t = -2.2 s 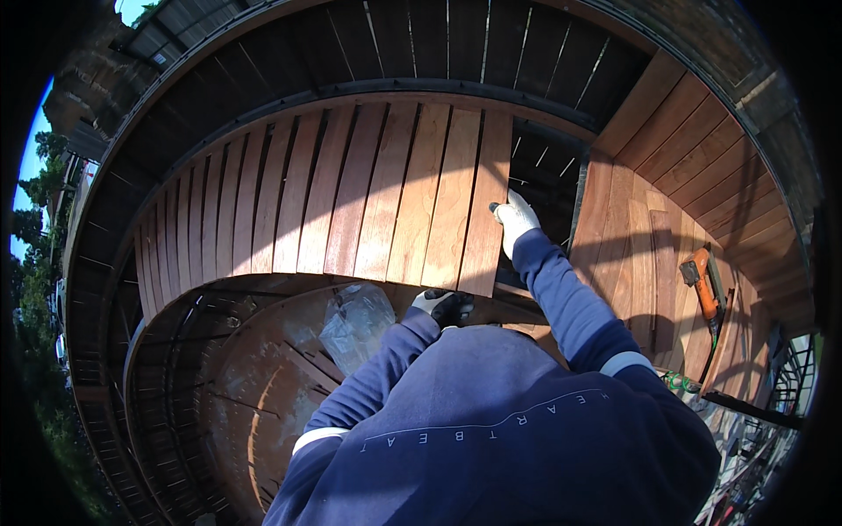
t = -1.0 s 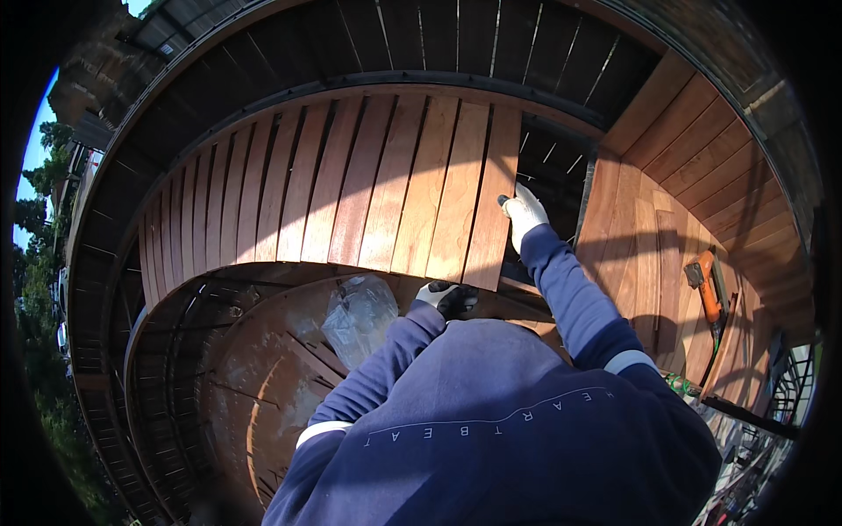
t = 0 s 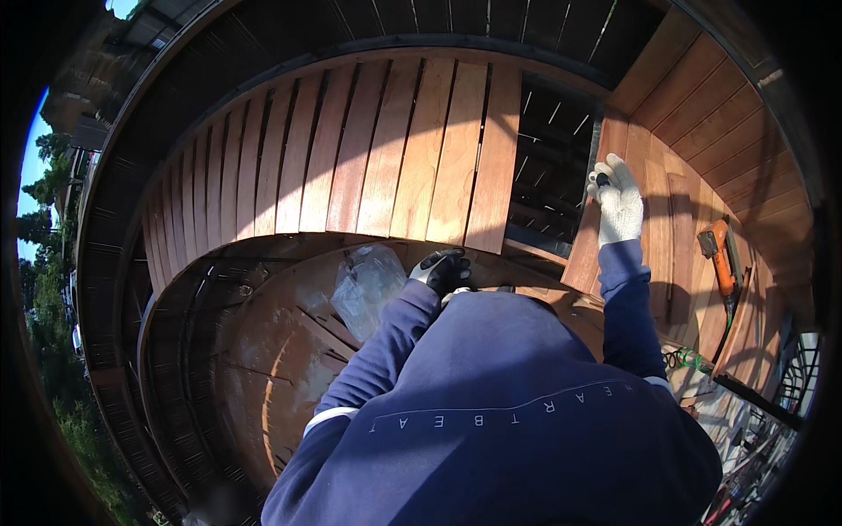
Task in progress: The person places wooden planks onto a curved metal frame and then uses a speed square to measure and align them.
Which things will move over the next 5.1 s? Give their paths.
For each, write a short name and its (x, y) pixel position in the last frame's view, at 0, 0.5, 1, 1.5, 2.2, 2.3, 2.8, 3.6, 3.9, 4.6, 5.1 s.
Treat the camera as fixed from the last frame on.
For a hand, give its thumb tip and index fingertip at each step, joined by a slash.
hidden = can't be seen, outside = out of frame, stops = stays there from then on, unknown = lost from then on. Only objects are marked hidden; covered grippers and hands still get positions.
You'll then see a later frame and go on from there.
left hand: (457, 258)/(461, 253) (452, 283)/(456, 283) (420, 347)/(419, 349) (446, 315)/(443, 316) (431, 329)/(431, 328) (426, 321)/(426, 322) (382, 311)/(384, 316) (356, 303)/(365, 309) (359, 307)/(364, 315) (374, 272)/(375, 277) (417, 273)/(415, 277)
right hand: (604, 182)/(610, 159) (634, 186)/(636, 160) (653, 189)/(654, 160) (661, 175)/(660, 143) (583, 135)/(567, 104) (554, 124)/(535, 95) (395, 131)/(365, 113) (390, 134)/(373, 118) (418, 147)/(407, 121) (643, 302)/(661, 293) (685, 295)/(700, 283)

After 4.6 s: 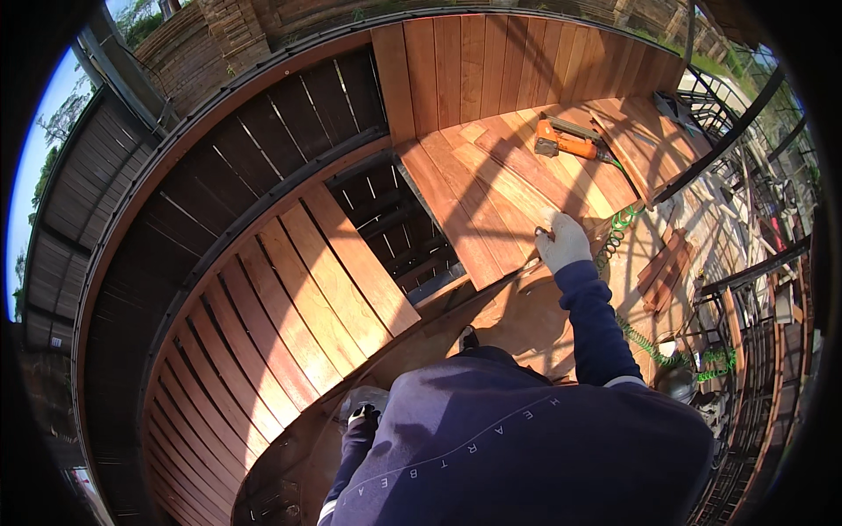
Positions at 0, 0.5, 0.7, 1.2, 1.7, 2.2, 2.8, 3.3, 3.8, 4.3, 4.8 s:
left hand: (363, 413)/(368, 416) (392, 385)/(394, 389) (399, 377)/(400, 381) (408, 335)/(405, 340) (421, 320)/(416, 323) (427, 327)/(420, 328) (449, 327)/(440, 325) (457, 344)/(448, 339) (515, 307)/(506, 314) (527, 349)/(527, 356) (578, 352)/(579, 358)
right hand: (542, 235)/(546, 216) (566, 194)/(567, 174) (568, 188)/(569, 173) (585, 252)/(599, 236) (522, 441)/(523, 447) (508, 421)/(506, 425) (521, 421)/(517, 423) (568, 392)/(565, 392) (602, 308)/(600, 307) (593, 200)/(583, 192) (569, 191)/(558, 183)

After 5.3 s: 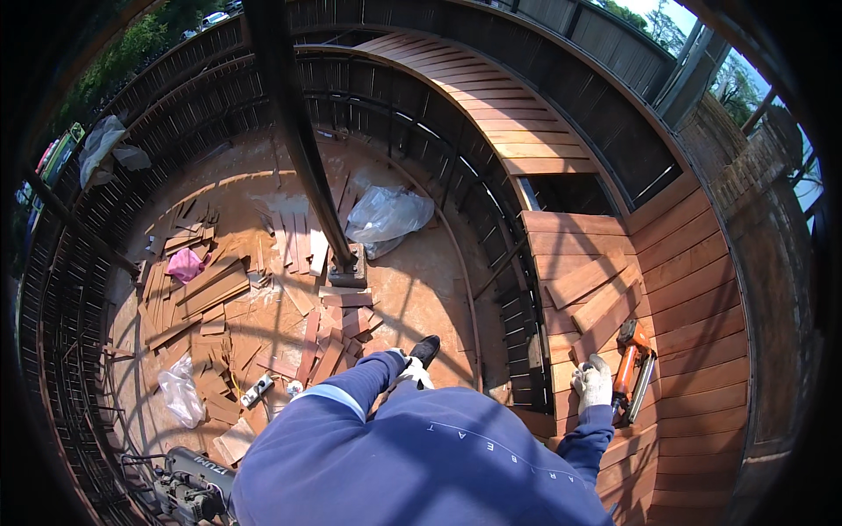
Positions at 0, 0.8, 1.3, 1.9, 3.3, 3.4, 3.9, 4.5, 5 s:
left hand: (404, 366)/(402, 369) (423, 380)/(420, 382) (427, 380)/(423, 382) (420, 377)/(416, 378) (362, 275)/(356, 288) (375, 257)/(367, 268) (444, 249)/(434, 248) (483, 410)/(480, 412) (590, 516)/(596, 518)
right hand: (588, 367)/(593, 355) (596, 365)/(597, 355) (602, 362)/(598, 356) (598, 365)/(596, 358) (463, 196)/(462, 179) (459, 193)/(460, 181) (489, 308)/(501, 313) (449, 488)/(455, 496) (407, 464)/(404, 465)

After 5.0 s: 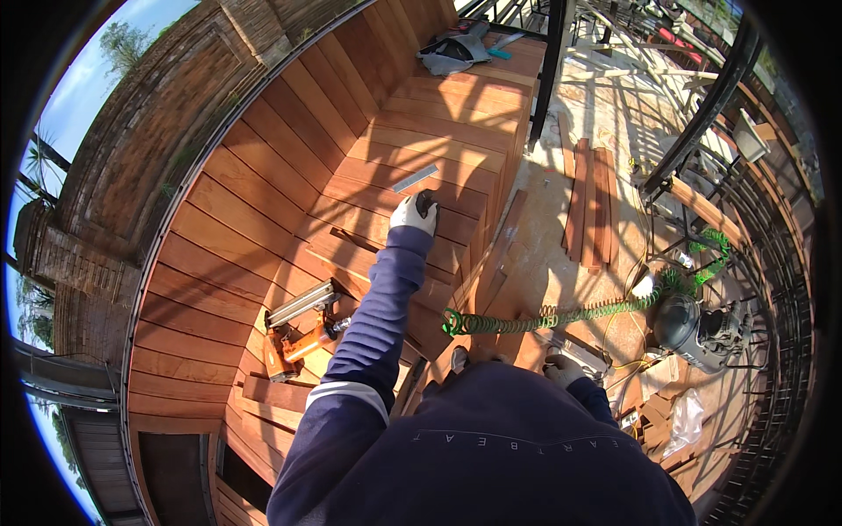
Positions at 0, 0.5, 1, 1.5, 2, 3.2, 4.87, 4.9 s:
metal square with turquoise handle: (503, 45) (503, 45) (503, 45) (503, 45) (514, 51) (377, 520) outside outside
left hand: (435, 207)/(429, 196) (413, 187)/(407, 178) (482, 160)/(472, 140) (484, 160)/(474, 139) (480, 151)/(474, 134) outside/(324, 514) outside outside
right hand: (551, 368)/(551, 362) (581, 410)/(578, 415) (592, 278)/(595, 276) (517, 72)/(519, 61) (502, 65)/(507, 57) (443, 458)/(423, 476) outside outside

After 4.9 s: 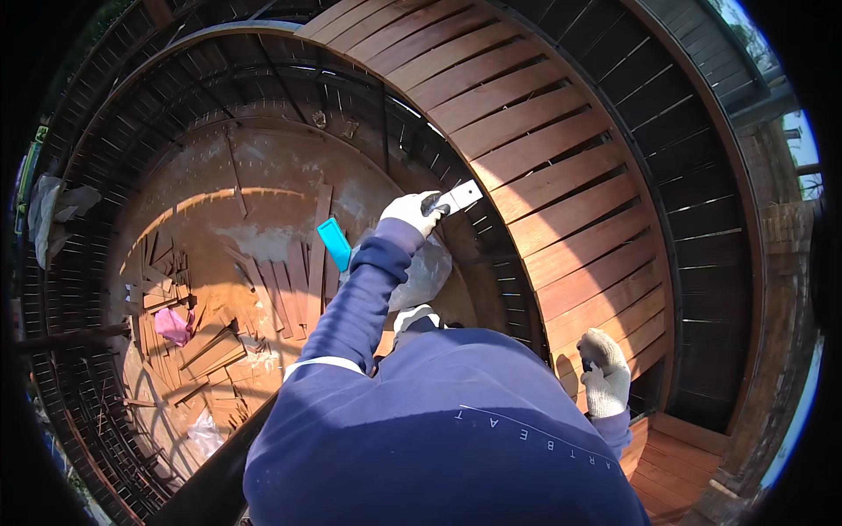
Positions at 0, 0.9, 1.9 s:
metal square with turquoise handle: (391, 237) (391, 206) (350, 185)
left hand: (441, 209)/(435, 196) (436, 201)/(435, 183) (403, 161)/(398, 146)
right hand: (591, 371)/(594, 335) (578, 335)/(580, 307) (586, 316)/(584, 287)

